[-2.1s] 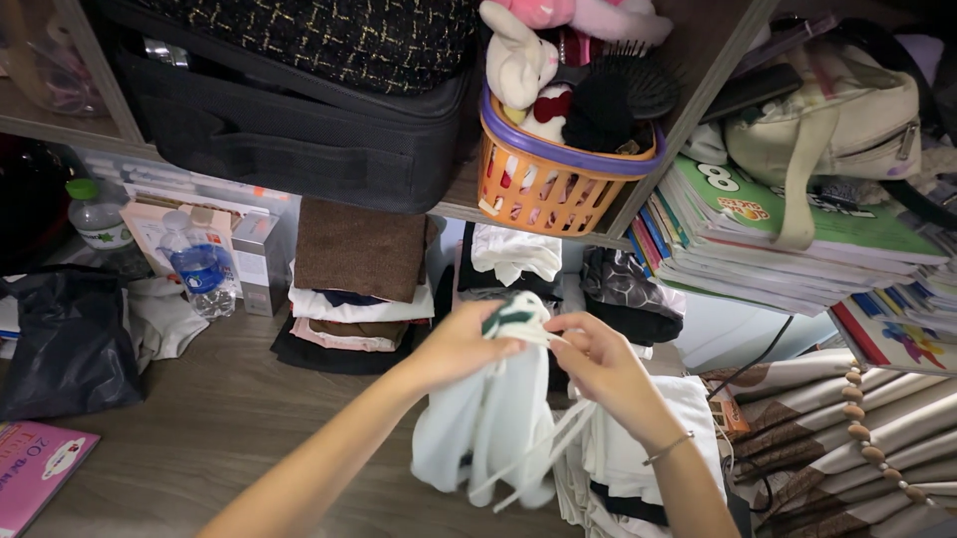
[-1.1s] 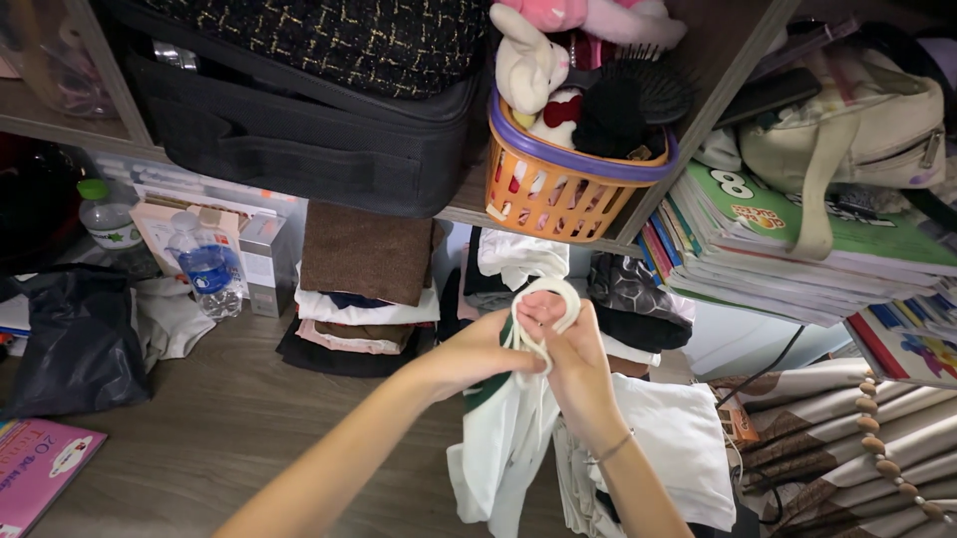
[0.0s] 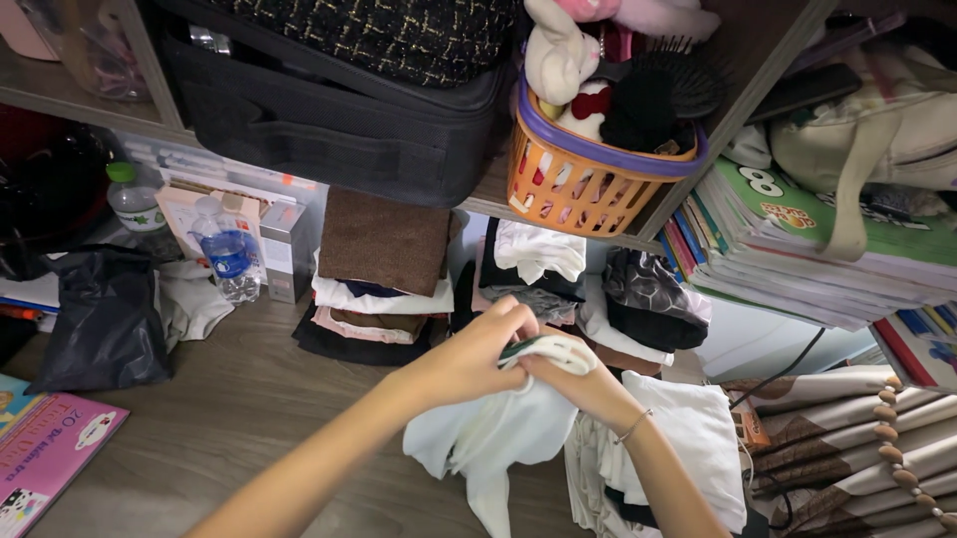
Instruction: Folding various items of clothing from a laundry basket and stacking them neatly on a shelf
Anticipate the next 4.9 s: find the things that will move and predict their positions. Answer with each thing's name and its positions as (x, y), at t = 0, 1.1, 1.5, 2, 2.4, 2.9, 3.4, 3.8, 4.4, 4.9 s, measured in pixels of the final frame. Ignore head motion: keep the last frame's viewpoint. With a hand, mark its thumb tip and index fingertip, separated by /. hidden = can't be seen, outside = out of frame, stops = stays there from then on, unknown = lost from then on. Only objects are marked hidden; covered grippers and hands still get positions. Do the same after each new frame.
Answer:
white drawstring skirt with green waistband: (496, 418) (481, 403) (430, 442) (427, 456) (427, 468) (435, 460) (438, 459) (433, 462) (438, 458) (437, 450)
left hand: (523, 373)/(530, 345) (427, 315)/(448, 291) (396, 335)/(392, 318) (379, 458)/(380, 408) (349, 447)/(355, 447) (395, 379)/(368, 366) (389, 364)/(392, 360) (374, 373)/(380, 358) (380, 422)/(340, 398) (371, 407)/(351, 367)
right hand: (521, 364)/(517, 363) (564, 364)/(555, 366) (497, 365)/(507, 351) (518, 423)/(547, 408) (517, 416)/(535, 402) (519, 402)/(527, 404) (537, 390)/(563, 382) (534, 412)/(539, 410) (520, 441)/(533, 444) (531, 425)/(552, 388)

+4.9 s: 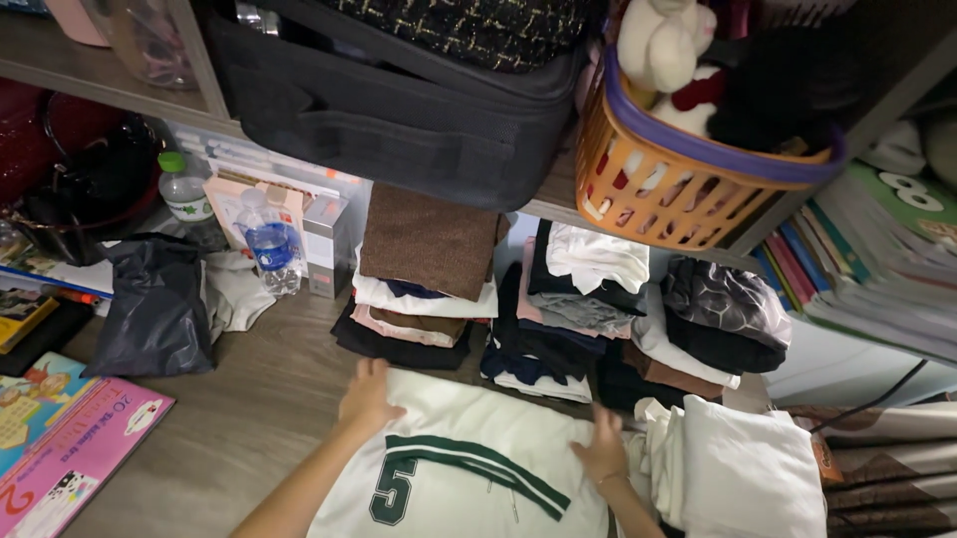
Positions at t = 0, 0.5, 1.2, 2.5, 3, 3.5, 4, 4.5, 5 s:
white drawstring skirt with green waistband: (471, 463) (470, 462) (471, 506) (457, 496) (455, 488) (499, 507) (498, 495) (517, 486) (511, 495)
left hand: (405, 415)/(386, 372) (388, 407)/(388, 393) (430, 491)/(437, 469) (378, 509)/(406, 483) (368, 463)/(318, 422) (472, 451)/(486, 436) (460, 477)/(417, 438) (503, 459)/(480, 447) (499, 458)/(475, 431)
right hand: (571, 442)/(595, 404) (590, 461)/(592, 452) (510, 494)/(511, 466) outside/(562, 496) (522, 519)/(532, 483) (468, 458)/(468, 447) (503, 481)/(511, 463) (511, 455)/(490, 452) (527, 516)/(523, 494)

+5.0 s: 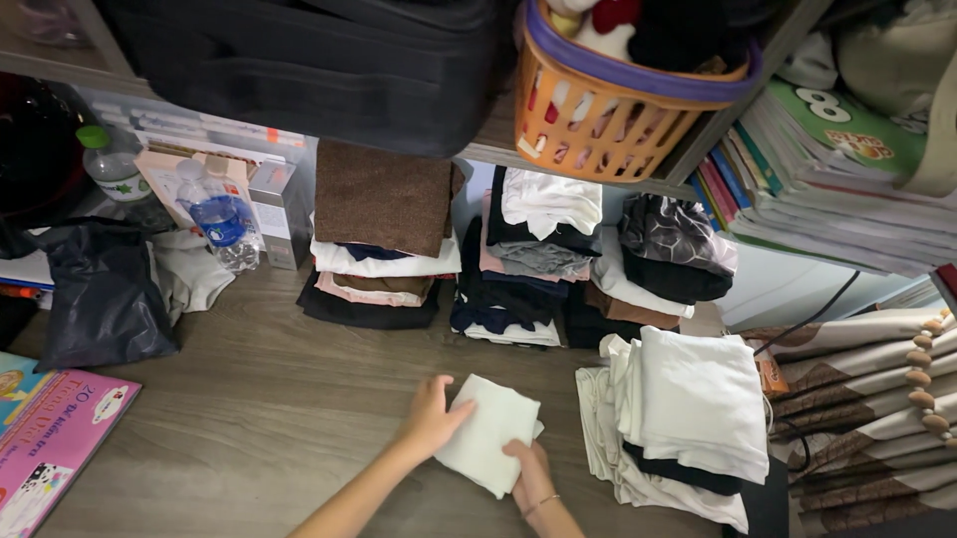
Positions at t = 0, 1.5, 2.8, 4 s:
white drawstring skirt with green waistband: (489, 433) (504, 441) (696, 388) (671, 377)
left hand: (473, 402)/(450, 380) (522, 414)/(525, 389) (721, 405)/(681, 373) (718, 412)/(717, 360)
right hand: (505, 450)/(501, 433) (526, 423)/(525, 415) (769, 411)/(775, 386) (714, 374)/(720, 349)

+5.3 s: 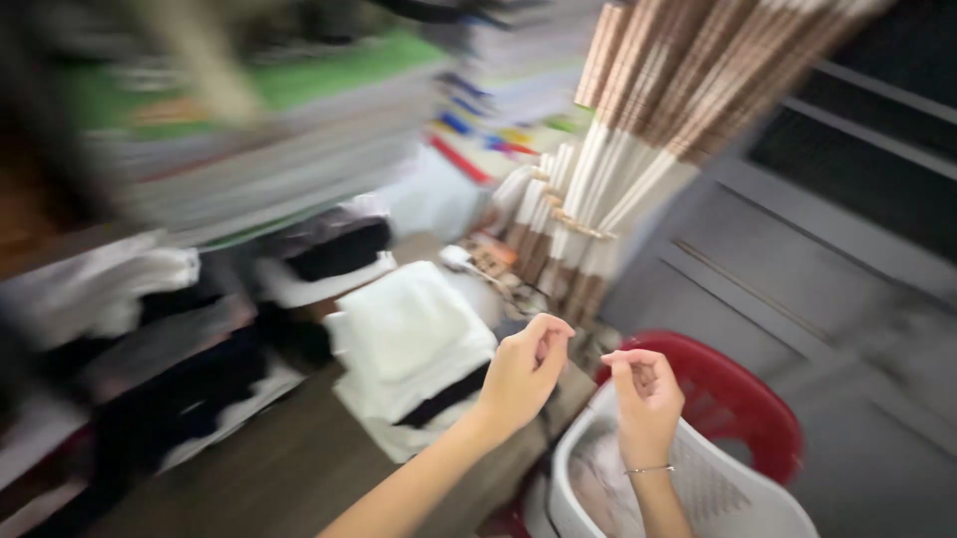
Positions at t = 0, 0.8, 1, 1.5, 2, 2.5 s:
lilac-pink and white garment: hidden (643, 444) (640, 447) (635, 447) (644, 507) (683, 523)
left hand: (559, 342)/(568, 343) (645, 467)/(628, 465) (623, 469)/(615, 453) (620, 475)/(601, 435) (615, 490)/(603, 483) (629, 488)/(614, 496)
right hand: (621, 357)/(618, 360) (667, 516)/(667, 515) (626, 489)/(643, 483) (623, 480)/(626, 479) outside (634, 467)/(628, 445)

